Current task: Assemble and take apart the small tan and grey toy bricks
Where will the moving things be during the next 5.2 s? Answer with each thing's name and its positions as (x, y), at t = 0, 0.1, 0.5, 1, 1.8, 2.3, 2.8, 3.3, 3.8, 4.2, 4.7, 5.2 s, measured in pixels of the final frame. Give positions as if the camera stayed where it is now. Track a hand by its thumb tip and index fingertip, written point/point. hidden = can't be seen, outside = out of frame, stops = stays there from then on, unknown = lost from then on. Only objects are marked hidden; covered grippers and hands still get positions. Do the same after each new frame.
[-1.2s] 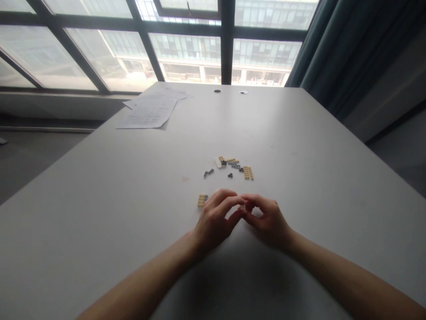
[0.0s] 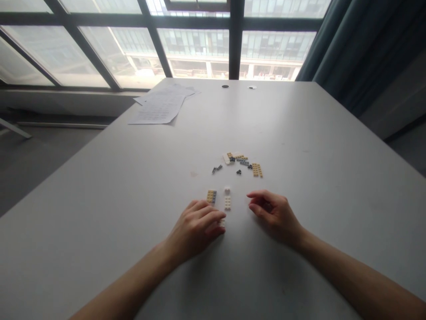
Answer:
small white brick: (222, 222) (221, 221) (219, 224) (209, 220) stops
long wide tan plate: (256, 170) (256, 170) (256, 170) (256, 170) (256, 170) (256, 170) (255, 166) (251, 165) (249, 169) (250, 171) (250, 171) (242, 195)
left hand: (224, 227)/(224, 219) (224, 228)/(223, 217) (216, 227)/(222, 222) (217, 220)/(206, 222) (212, 209)/(201, 222) (211, 211)/(203, 221) (212, 210)/(203, 221) (211, 209)/(204, 221) (211, 209)/(203, 221) (211, 208)/(203, 220) (211, 208)/(203, 221) (220, 213)/(219, 202)
right hand: (252, 206)/(248, 199) (252, 206)/(248, 199) (252, 206)/(248, 201) (251, 206)/(248, 202) (261, 196)/(255, 191) (254, 185)/(248, 185) (253, 177)/(254, 176) (253, 170)/(253, 171) (251, 169)/(251, 170) (253, 171)/(250, 171) (252, 172)/(248, 171) (243, 198)/(243, 196)

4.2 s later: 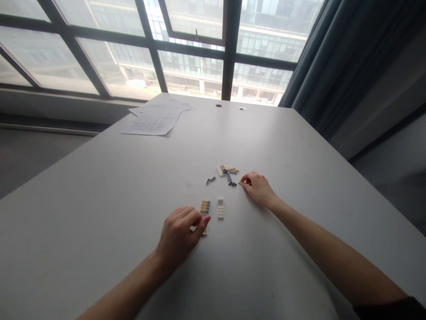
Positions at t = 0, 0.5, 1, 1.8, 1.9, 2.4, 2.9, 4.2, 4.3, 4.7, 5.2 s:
long wide tan plate: (242, 183) (242, 183) (237, 204) (234, 215) (235, 215) (232, 214) (231, 219) (212, 224) (212, 223) (216, 225) (227, 226)
left hand: (207, 218)/(198, 230) (207, 217)/(198, 231) (216, 221)/(215, 210) (226, 218)/(227, 215) (229, 223)/(230, 216) (225, 220)/(225, 218) (225, 222)/(228, 218) (199, 245)/(207, 239) (199, 244)/(207, 238) (198, 237)/(206, 231) (218, 168)/(226, 165)
right hand: (244, 183)/(241, 183) (243, 184)/(240, 183) (237, 207)/(236, 205) (240, 212)/(236, 213) (240, 211)/(237, 212) (237, 218)/(236, 215) (233, 228)/(233, 223) (223, 242)/(216, 244) (223, 242)/(216, 244) (219, 244)/(215, 244) (223, 240)/(219, 242)

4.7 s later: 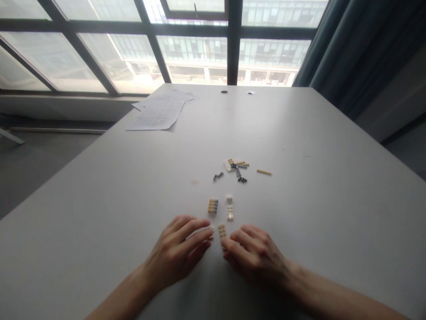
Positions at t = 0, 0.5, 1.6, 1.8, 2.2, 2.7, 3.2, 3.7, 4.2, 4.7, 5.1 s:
long wide tan plate: (222, 236) (235, 240) (235, 240) (235, 240) (235, 240) (235, 240) (235, 240) hidden hidden hidden hidden
short tan plate: (230, 162) (230, 162) (227, 163) (227, 161) (248, 210) (248, 208) (243, 209) (244, 209) (247, 204) stops
left hand: (205, 240)/(213, 234) (225, 162)/(234, 158) (226, 165)/(224, 164) (227, 164)/(226, 161) (245, 219)/(246, 209) (231, 247)/(230, 233) (234, 222)/(232, 210) (239, 246)/(241, 236) (239, 246)/(241, 238) stops
right hand: (228, 249)/(224, 248) (232, 246)/(228, 247) (235, 234)/(232, 236) (247, 216)/(243, 213) (250, 213)/(250, 206) (248, 213)/(244, 203) (245, 213)/(241, 205) (246, 211)/(243, 208) (252, 201)/(248, 206) stops

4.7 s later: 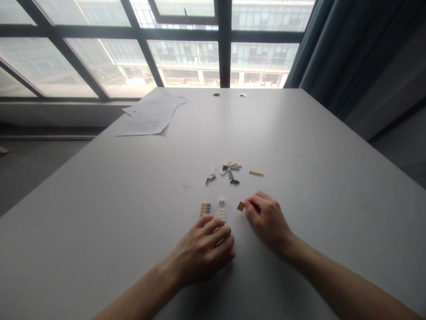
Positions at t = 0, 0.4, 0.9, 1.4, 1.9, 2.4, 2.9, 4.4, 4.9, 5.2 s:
short tan plate: (241, 206) (241, 205) (235, 214) stops
right hand: (246, 202)/(245, 210) (246, 203)/(244, 209) (242, 218)/(241, 222) (240, 216)/(236, 212) stops

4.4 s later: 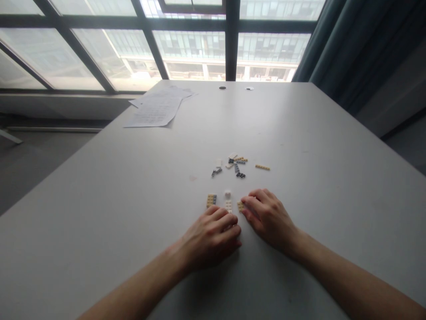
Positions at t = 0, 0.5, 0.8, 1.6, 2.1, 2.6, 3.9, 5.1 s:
small grey piece: (214, 172) (214, 172) (214, 172) (214, 172) (214, 172) (216, 171) (253, 204) (261, 183)
left hand: (240, 241)/(241, 235) (239, 240)/(240, 234) (240, 241)/(241, 234) (234, 230)/(238, 220) (212, 173)/(208, 171) (214, 172)/(213, 175) (248, 207)/(252, 205) (220, 170)/(218, 167)
right hand: (245, 209)/(242, 205) (246, 209)/(242, 206) (245, 209)/(242, 205) (245, 208)/(242, 203) (248, 204)/(244, 200) (248, 204)/(244, 201) (255, 209)/(257, 204) (263, 188)/(264, 184)

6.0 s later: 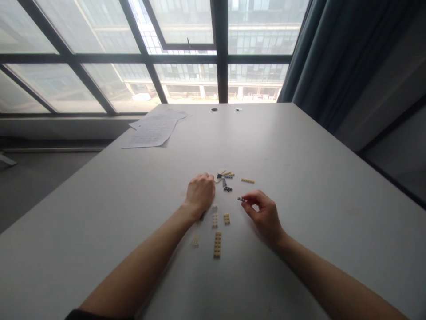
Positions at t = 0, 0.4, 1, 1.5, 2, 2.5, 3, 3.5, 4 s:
small grey piece: (211, 186) (211, 187) (207, 187) (205, 187) (206, 194) (208, 195) stops
left hand: (214, 183)/(214, 185) (212, 188)/(212, 183) (210, 193)/(207, 183) (209, 193)/(206, 183) (215, 196)/(206, 194) (212, 194)/(208, 193) (218, 200)/(209, 194) (214, 195)/(209, 190) (215, 197)/(214, 192)

